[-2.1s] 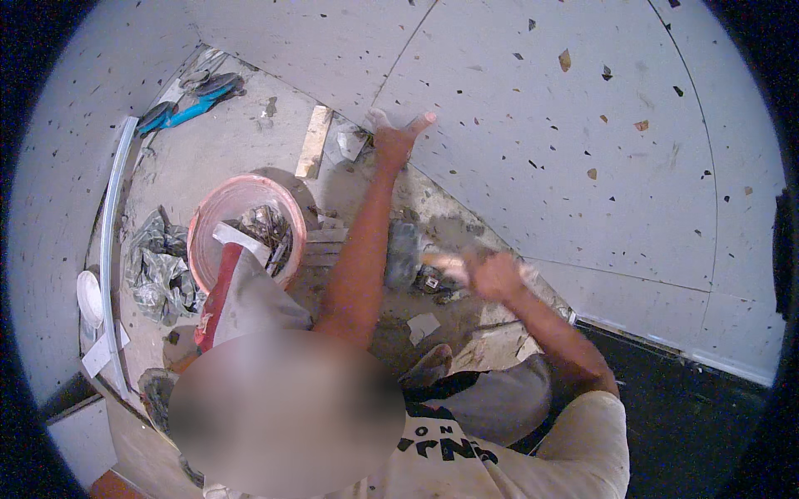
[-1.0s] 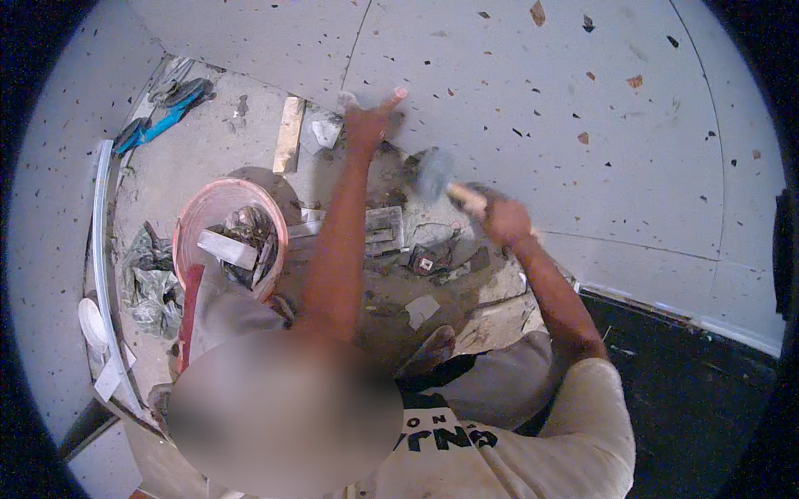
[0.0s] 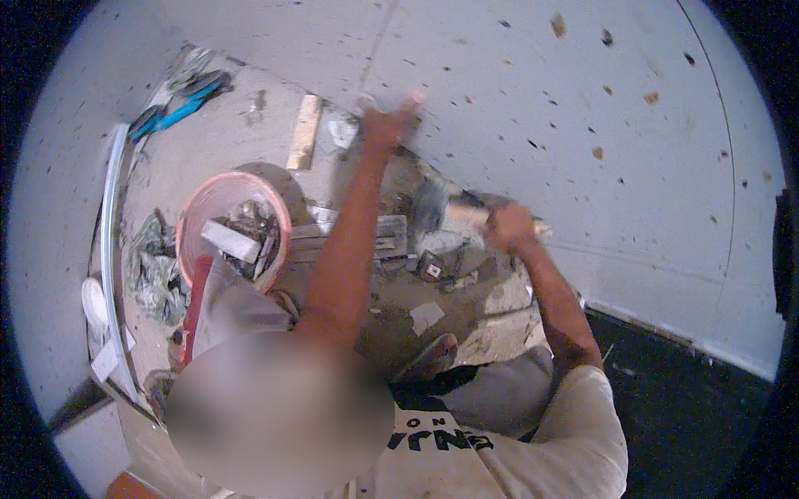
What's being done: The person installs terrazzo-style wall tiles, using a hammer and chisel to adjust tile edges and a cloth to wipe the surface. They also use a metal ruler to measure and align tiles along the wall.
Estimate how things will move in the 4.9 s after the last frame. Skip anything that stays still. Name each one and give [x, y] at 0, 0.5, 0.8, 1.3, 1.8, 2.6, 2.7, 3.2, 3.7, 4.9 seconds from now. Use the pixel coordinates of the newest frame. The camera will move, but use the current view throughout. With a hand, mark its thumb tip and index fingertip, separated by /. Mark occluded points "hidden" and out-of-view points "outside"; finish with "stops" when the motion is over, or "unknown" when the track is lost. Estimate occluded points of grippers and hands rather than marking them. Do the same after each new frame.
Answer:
rubber mallet with wooden handle: [459, 215] [446, 247] [453, 266] [446, 261] [446, 263] [449, 266] [446, 267] [447, 265] [445, 262] [445, 272]
left hand: [435, 130]/[385, 99] [438, 103]/[384, 104] [386, 95]/[378, 104] [382, 84]/[371, 100] [521, 13]/outside unknown
right hand: [478, 236]/[491, 236] [460, 267]/[477, 264] [463, 283]/[478, 281] [454, 277]/[466, 274] [451, 277]/[461, 270] [450, 271]/[458, 274] [450, 269]/[459, 272] [452, 274]/[463, 269] [453, 274]/[461, 267] [449, 294]/[464, 290]

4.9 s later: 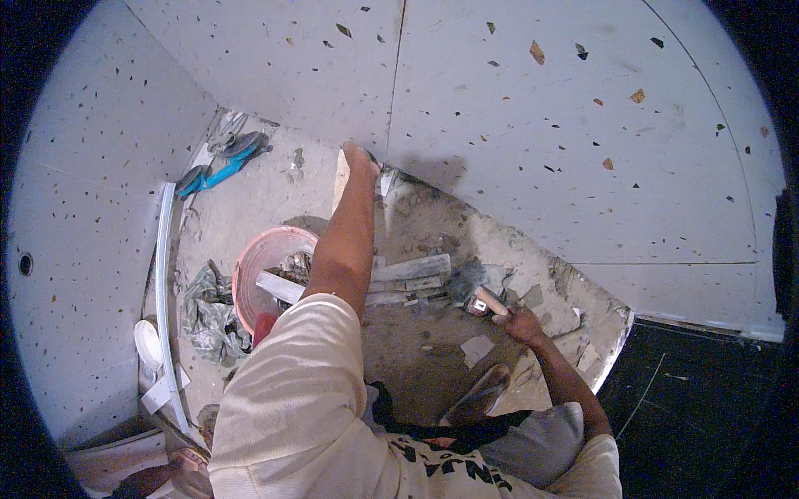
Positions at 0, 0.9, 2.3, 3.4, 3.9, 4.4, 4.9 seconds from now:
grey square tile offcut: hidden hidden [374, 179] [317, 201] stops
left hand: [349, 137]/[363, 129] [357, 140]/[366, 136] [379, 194]/[364, 165] [358, 150]/[365, 152] [350, 146]/[360, 132] [345, 143]/[359, 127] [356, 142]/[365, 132]
right hand: [493, 318]/[508, 311] [489, 308]/[503, 296] [482, 287]/[489, 275] [480, 277]/[482, 258] [470, 246]/[479, 234] [444, 243]/[453, 239] [452, 246]/[459, 242]

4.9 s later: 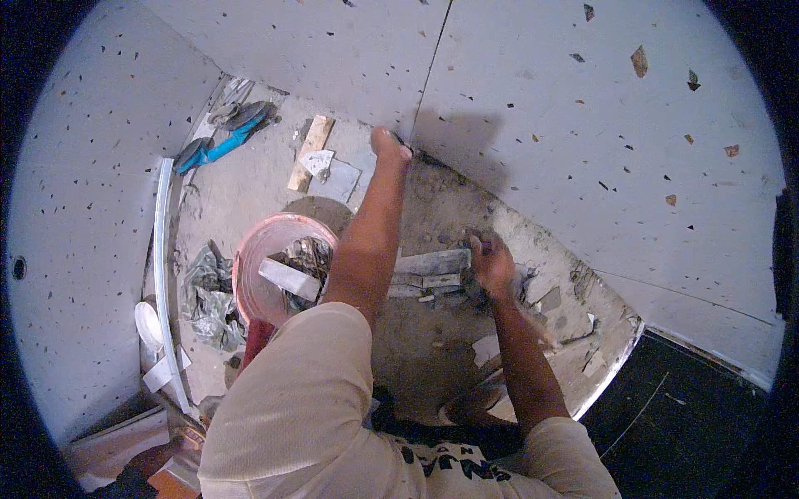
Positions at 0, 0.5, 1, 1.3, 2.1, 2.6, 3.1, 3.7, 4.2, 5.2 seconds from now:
left hand: [379, 116]/[390, 106] [372, 114]/[385, 97] [378, 118]/[389, 110] [381, 123]/[391, 113] [379, 125]/[386, 114] [370, 118]/[379, 101] [360, 117]/[373, 100] [368, 114]/[378, 100] [361, 115]/[376, 99] [370, 121]/[376, 106]

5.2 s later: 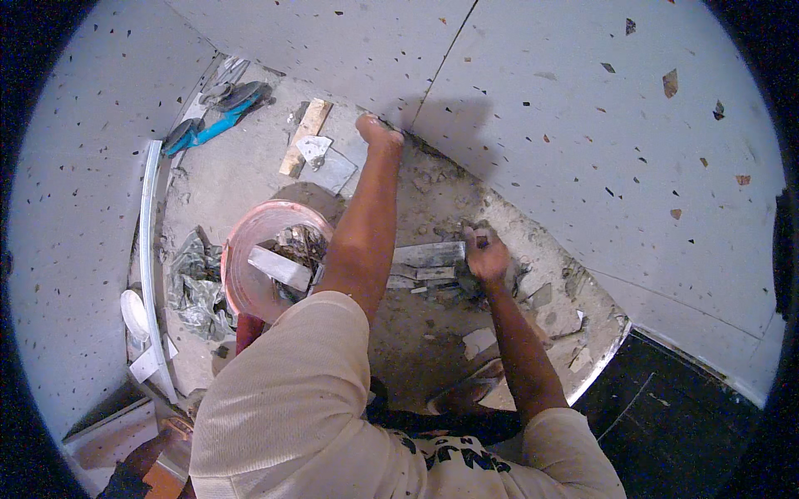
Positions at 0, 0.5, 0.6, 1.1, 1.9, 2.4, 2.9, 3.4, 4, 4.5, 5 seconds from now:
left hand: [370, 106]/[377, 92] [370, 106]/[380, 94] [370, 108]/[379, 99] [375, 111]/[378, 107] [372, 114]/[377, 112] [419, 132]/[417, 135] [414, 129]/[408, 128] [508, 12]/outside unknown
right hand: [467, 232]/[478, 233] [468, 236]/[482, 235] [468, 235]/[481, 235] [473, 233]/[484, 238] [470, 231]/[481, 233] [469, 229]/[478, 230] [470, 230]/[479, 229] [465, 227]/[475, 230] [459, 227]/[474, 228] [466, 235]/[476, 233] [566, 310]/[571, 302]

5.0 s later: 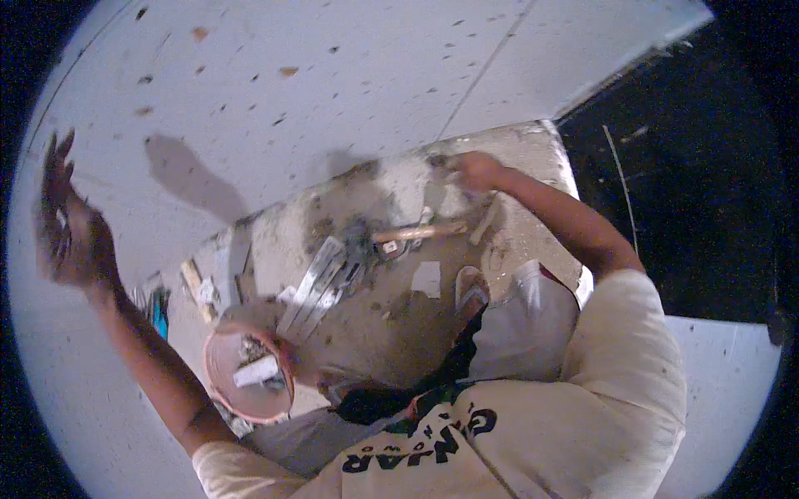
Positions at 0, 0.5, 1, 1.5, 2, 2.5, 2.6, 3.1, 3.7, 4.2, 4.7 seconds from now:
dirty grey wiping cloth: [439, 187] [426, 199] [410, 212] [394, 227] [346, 228] [290, 256] [261, 247] [109, 160] [96, 211] [75, 200] [66, 164]
left hand: [74, 165]/[72, 134] [196, 292]/[194, 285] [274, 314]/[273, 304] [269, 311]/[264, 295] [345, 243]/[306, 186] [286, 242]/[294, 239] [242, 252]/[258, 246] [103, 133]/[52, 150] [77, 183]/[75, 182] [47, 184]/[32, 208] unknown
right hand: [458, 186]/[459, 176] [467, 228]/[468, 219] [407, 218]/[407, 202] [392, 200]/[395, 200] [341, 190]/[343, 174] [289, 172]/[281, 155] [279, 148]/[270, 128] unknown

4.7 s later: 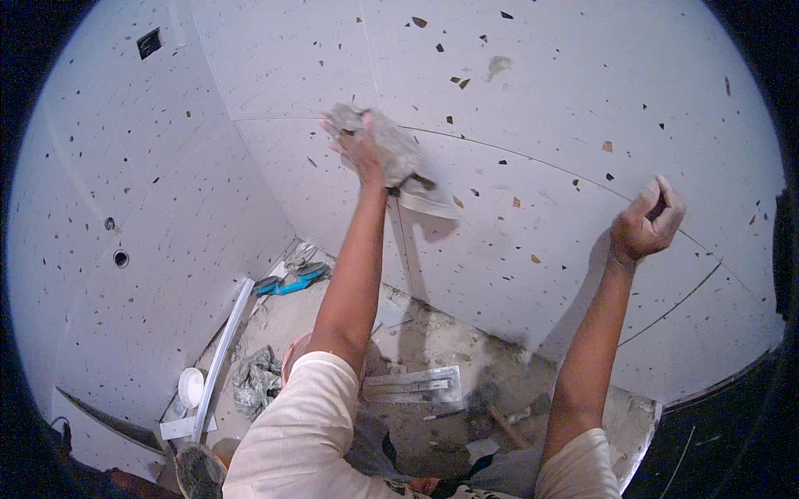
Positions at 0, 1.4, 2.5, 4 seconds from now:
dirty grey wiping cloth: [393, 153] [412, 175] [372, 227] [264, 181]
left hand: [380, 117]/[350, 110] [415, 135]/[377, 125] [349, 203]/[340, 228] [266, 161]/[259, 154]
right hand: [657, 184]/[662, 178] [678, 194]/[684, 190] [676, 190]/[684, 196] [664, 142]/[680, 148]

